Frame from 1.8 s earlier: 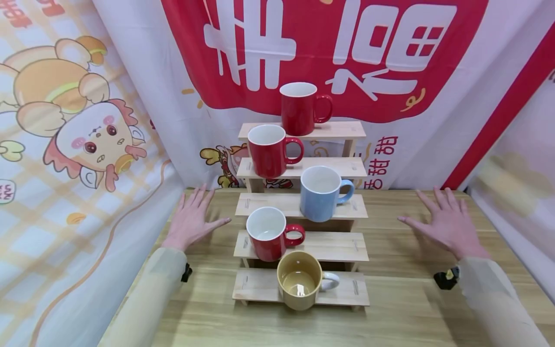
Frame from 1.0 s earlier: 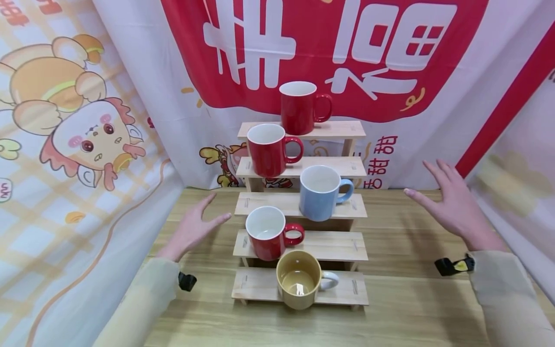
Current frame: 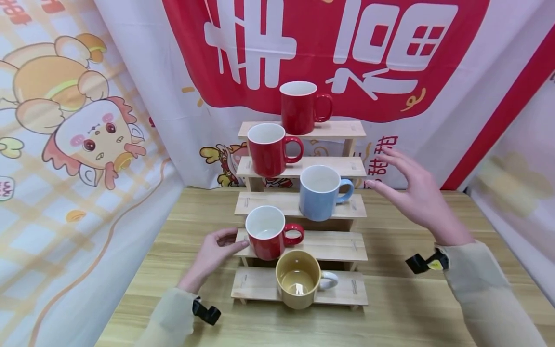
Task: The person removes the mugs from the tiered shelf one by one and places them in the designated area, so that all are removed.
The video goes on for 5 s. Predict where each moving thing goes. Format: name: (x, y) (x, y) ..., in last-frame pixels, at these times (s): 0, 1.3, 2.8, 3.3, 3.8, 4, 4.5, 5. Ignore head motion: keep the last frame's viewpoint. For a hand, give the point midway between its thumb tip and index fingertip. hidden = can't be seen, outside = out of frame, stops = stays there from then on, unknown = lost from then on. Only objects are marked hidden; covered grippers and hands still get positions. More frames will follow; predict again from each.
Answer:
red mug with white interior: (298, 108) (298, 108) (302, 107) (336, 99) (378, 94) (390, 98) (417, 108) (426, 128)
right hand: (366, 168) (327, 91) (317, 97) (355, 86) (402, 82) (415, 87) (445, 101) (452, 124)

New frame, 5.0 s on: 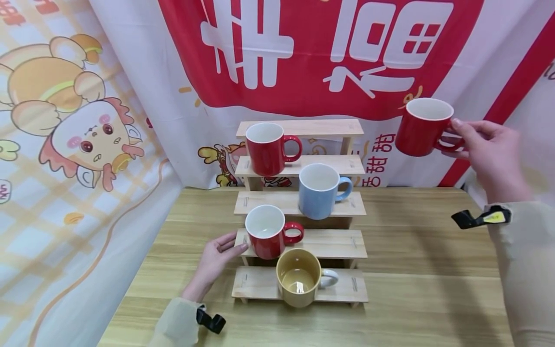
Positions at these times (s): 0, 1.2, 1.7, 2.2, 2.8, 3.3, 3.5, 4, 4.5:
red mug with white interior: (423, 126) (410, 159) (401, 173) (387, 186) (379, 191) (377, 192) (377, 193) stops
right hand: (449, 121) (428, 158) (416, 173) (401, 186) (389, 189) (386, 192) (385, 197) (382, 203) (392, 187)

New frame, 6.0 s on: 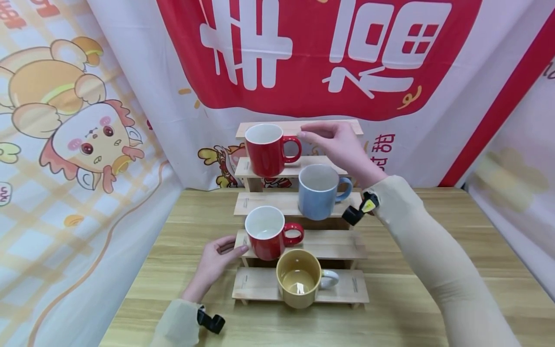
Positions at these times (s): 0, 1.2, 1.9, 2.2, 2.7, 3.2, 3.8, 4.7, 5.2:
red mug with white interior: (265, 150) (265, 151) (266, 150) (267, 149) (275, 140) (312, 126) (374, 120) (432, 155) (429, 173)
right hand: (297, 131) (283, 140) (283, 141) (283, 142) (293, 133) (332, 119) (399, 115) (456, 155) (442, 176)

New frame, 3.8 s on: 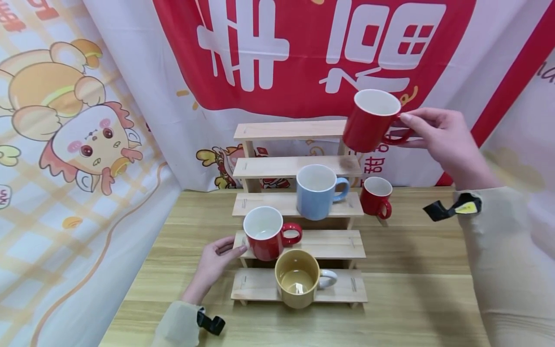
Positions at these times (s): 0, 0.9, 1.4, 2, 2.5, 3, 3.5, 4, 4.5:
red mug with white interior: (370, 120) (428, 154) (425, 172) (412, 182) (406, 191) stops
right hand: (394, 116) (452, 155) (439, 176) (424, 186) (417, 193) (414, 198) (413, 197) (409, 164) (382, 158)

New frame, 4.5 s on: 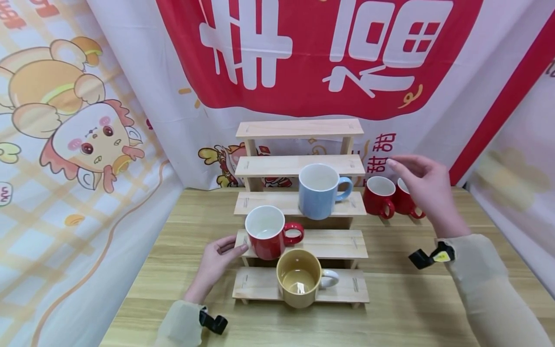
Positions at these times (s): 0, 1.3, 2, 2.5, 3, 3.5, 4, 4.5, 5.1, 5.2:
light blue mug: (318, 192) (318, 192) (318, 192) (318, 192) (317, 194) (331, 194) (359, 191) (398, 187) (440, 192) (447, 193)
right hand: (386, 158) (340, 176) (335, 179) (334, 180) (337, 186) (351, 187) (381, 185) (421, 189) (464, 195) (470, 198)

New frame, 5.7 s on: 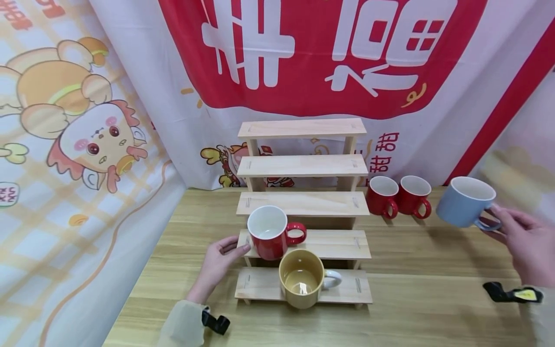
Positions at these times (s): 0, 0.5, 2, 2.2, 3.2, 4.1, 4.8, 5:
light blue mug: (464, 201) (453, 196) (447, 196) stops
right hand: (483, 206) (466, 198) (456, 205) (462, 198) (366, 181) (288, 227) stops

